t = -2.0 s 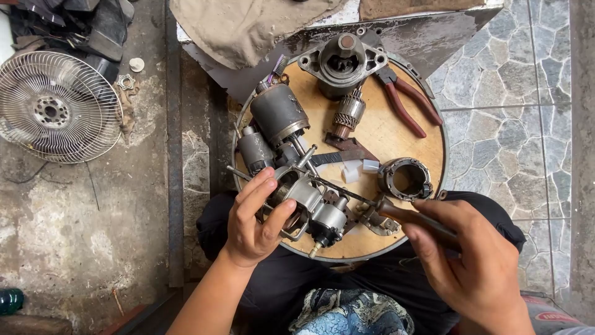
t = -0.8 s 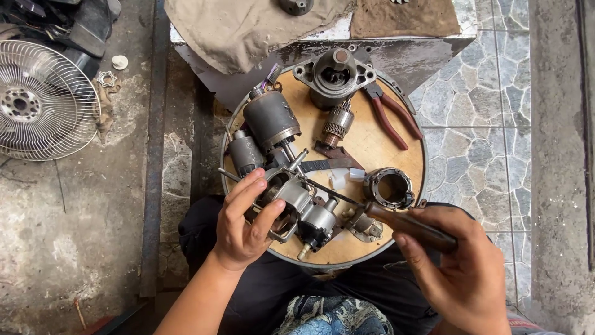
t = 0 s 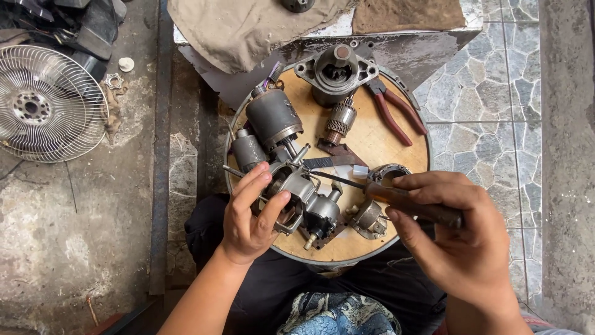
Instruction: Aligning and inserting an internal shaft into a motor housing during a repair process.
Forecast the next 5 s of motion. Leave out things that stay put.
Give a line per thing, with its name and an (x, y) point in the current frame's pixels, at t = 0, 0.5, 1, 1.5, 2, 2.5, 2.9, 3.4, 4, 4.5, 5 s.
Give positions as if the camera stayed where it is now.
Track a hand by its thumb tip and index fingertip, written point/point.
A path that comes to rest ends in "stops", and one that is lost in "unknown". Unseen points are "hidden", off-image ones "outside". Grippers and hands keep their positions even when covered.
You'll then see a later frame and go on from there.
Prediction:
silver metal fan motor housing with shaft and gearbox: (297, 193) (297, 196) (297, 196) (300, 204) (297, 206) (294, 205) (294, 204) (295, 204) (294, 202) (297, 204) (303, 207)
screwdriver with brown handle: (374, 190) (378, 194) (379, 197) (386, 214) (380, 221) (377, 215) (375, 211) (377, 211) (374, 205) (379, 208) (401, 181)
left hand: (284, 193)/(285, 192) (291, 198)/(284, 194) (291, 205)/(282, 195) (282, 210)/(285, 206) (281, 208)/(283, 210) (278, 207)/(280, 208) (278, 205)/(280, 206) (279, 204)/(281, 207) (278, 202)/(280, 204) (280, 202)/(284, 208) (291, 207)/(291, 209)
right hand: (395, 218)/(420, 198) (402, 228)/(416, 201) (404, 223)/(418, 200) (414, 241)/(430, 229) (413, 252)/(418, 223) (401, 240)/(412, 218) (398, 242)/(407, 220) (400, 234)/(411, 213) (398, 232)/(411, 206) (393, 235)/(405, 213) (408, 209)/(404, 199)

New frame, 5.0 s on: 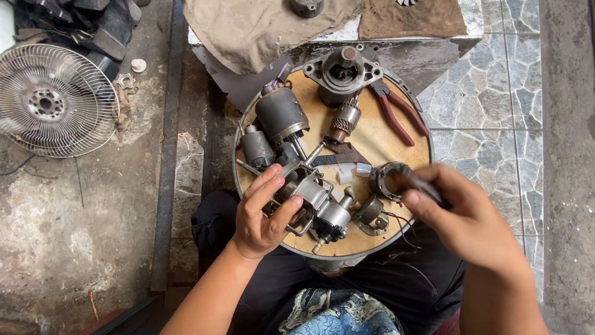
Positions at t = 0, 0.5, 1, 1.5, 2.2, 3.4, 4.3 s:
silver metal fan motor housing with shaft and gearbox: (308, 196) (315, 200) (319, 200) (321, 200) (329, 202) stops
screwdriver with brown handle: (402, 174) (342, 167) (342, 169) (348, 164) (354, 166) (361, 158) (362, 153)
long thin dark screw: hidden (320, 171) (325, 174) (327, 172) (334, 173) stops
left hand: (297, 197)/(297, 197) (304, 197)/(318, 203) (306, 194)/(324, 206) (306, 192)/(326, 205) (311, 193)/(333, 209) (313, 194)/(332, 208) (317, 193)/(338, 207)
right hand: (408, 200)/(405, 192) (330, 182)/(347, 188) (337, 184)/(349, 188) (335, 183)/(351, 188) (346, 184)/(360, 188) (350, 191)/(356, 185) (349, 183)/(361, 180)

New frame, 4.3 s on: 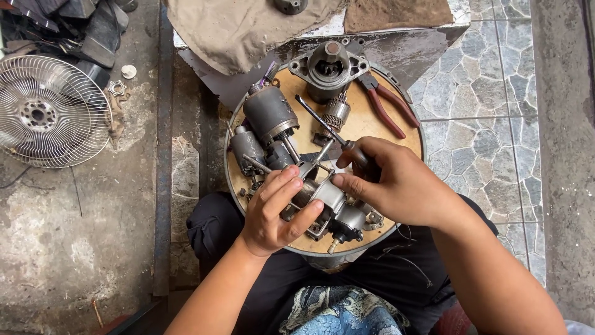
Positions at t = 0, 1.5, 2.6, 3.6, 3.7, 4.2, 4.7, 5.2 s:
silver metal fan motor housing with shaft and gearbox: (320, 197) (321, 195) (320, 189) (321, 195) (321, 196) (320, 197) (306, 191) (267, 189)
screwdriver with brown handle: (350, 149) (348, 158) (351, 149) (357, 159) (357, 161) (359, 163) (391, 145) (369, 122)
long thin dark screw: (326, 168) (327, 167) (328, 162) (334, 172) (336, 173) (339, 178) (366, 154) (359, 140)
left hand: (306, 191)/(326, 205) (304, 187)/(325, 201) (307, 184)/(322, 195) (306, 190)/(325, 201) (307, 191)/(325, 202) (308, 193)/(323, 203) (296, 190)/(300, 192) (304, 209)/(236, 166)
right hand: (337, 180)/(349, 176) (340, 179)/(359, 184) (344, 178)/(349, 172) (343, 186)/(351, 186) (342, 185)/(353, 184) (352, 189)/(361, 190) (378, 163)/(385, 164) (371, 137)/(370, 135)

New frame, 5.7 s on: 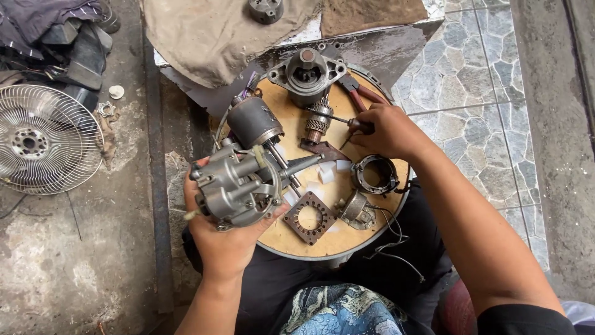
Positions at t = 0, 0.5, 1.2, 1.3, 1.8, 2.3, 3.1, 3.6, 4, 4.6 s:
silver metal fan motor housing with shaft and gearbox: (238, 186) (236, 175) (259, 170) (265, 167) (291, 161) (287, 166) (282, 168) (287, 168) stops
screwdriver with brown handle: (352, 124) (374, 110) (348, 174) (350, 178) (337, 226) (333, 193) (376, 186) (381, 190) (381, 189) (379, 186)
left hand: (286, 211)/(212, 161) (265, 206)/(231, 161) (275, 187)/(251, 154) (272, 190)/(254, 162) (291, 182)/(292, 149) (295, 192)/(285, 147) (301, 184)/(255, 137) (310, 180)/(260, 142) (314, 186)/(263, 142) (313, 181)/(264, 140)
right hand: (358, 138)/(361, 134) (370, 133)/(367, 127) (323, 197)/(327, 189) (325, 196)/(329, 188) (324, 247)/(314, 217) (342, 219)/(336, 179) (411, 195)/(430, 178) (411, 191)/(430, 174) (412, 191)/(431, 174) (405, 188)/(425, 173)

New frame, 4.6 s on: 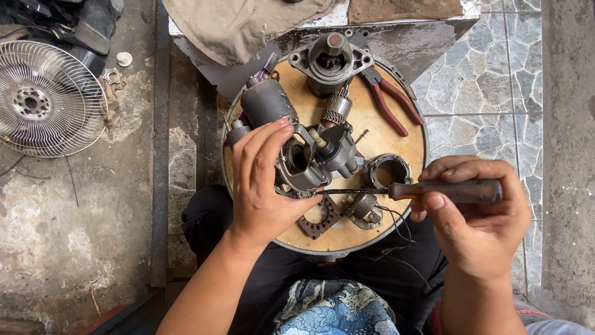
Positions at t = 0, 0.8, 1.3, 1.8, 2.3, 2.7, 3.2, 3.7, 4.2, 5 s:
silver metal fan motor housing with shaft and gearbox: (306, 162) (306, 165) (292, 161) (296, 162) (292, 160) (294, 161) (294, 160) (293, 159) (293, 161) (288, 157)
screwdriver with brown handle: (401, 191) (392, 186) (369, 190) (371, 182) (367, 182) (368, 180) (368, 178) (368, 179) (368, 178) (365, 173)
left hand: (328, 177)/(286, 129) (324, 186)/(291, 132) (307, 183)/(274, 135) (316, 185)/(280, 135) (308, 180)/(276, 134) (314, 180)/(279, 136) (310, 181)/(278, 135) (310, 175)/(275, 133) (313, 177)/(277, 134) (302, 177)/(266, 132)
right hand: (429, 197)/(453, 184) (433, 188)/(425, 169) (398, 182)/(406, 182) (404, 168)/(408, 170) (397, 176)/(396, 169) (396, 187)/(402, 161) (396, 178)/(403, 154) (400, 184)/(402, 155) (396, 180)/(408, 153) (394, 170)/(402, 145)

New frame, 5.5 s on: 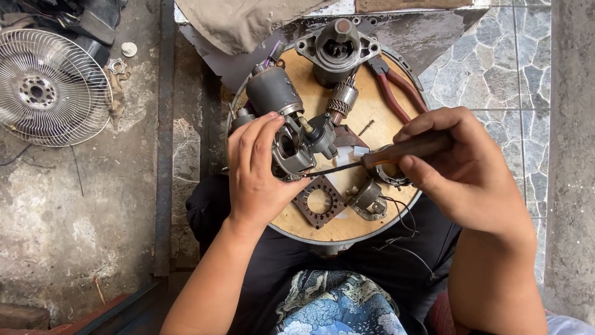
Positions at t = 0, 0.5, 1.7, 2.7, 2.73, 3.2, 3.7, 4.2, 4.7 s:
silver metal fan motor housing with shaft and gearbox: (297, 146) (297, 145) (298, 145) (297, 145) (298, 146) (294, 144) (310, 146) (312, 146) (316, 145)
screwdriver with brown handle: (374, 159) (375, 158) (376, 158) (377, 157) (377, 159) (403, 151) (345, 174) (341, 165) (346, 163)
left hand: (314, 170)/(278, 121) (312, 168)/(277, 119) (314, 165)/(277, 118) (314, 167)/(275, 117) (313, 166)/(275, 117) (312, 163)/(272, 117) (327, 161)/(286, 118) (314, 149)/(291, 116) (303, 164)/(299, 112)
right hand: (405, 164)/(412, 132) (405, 164)/(413, 133) (412, 138)/(417, 119) (415, 137)/(416, 130) (414, 140)/(416, 130) (449, 140)/(442, 138) (318, 183)/(338, 185) (319, 174)/(357, 187) (328, 171)/(339, 181)

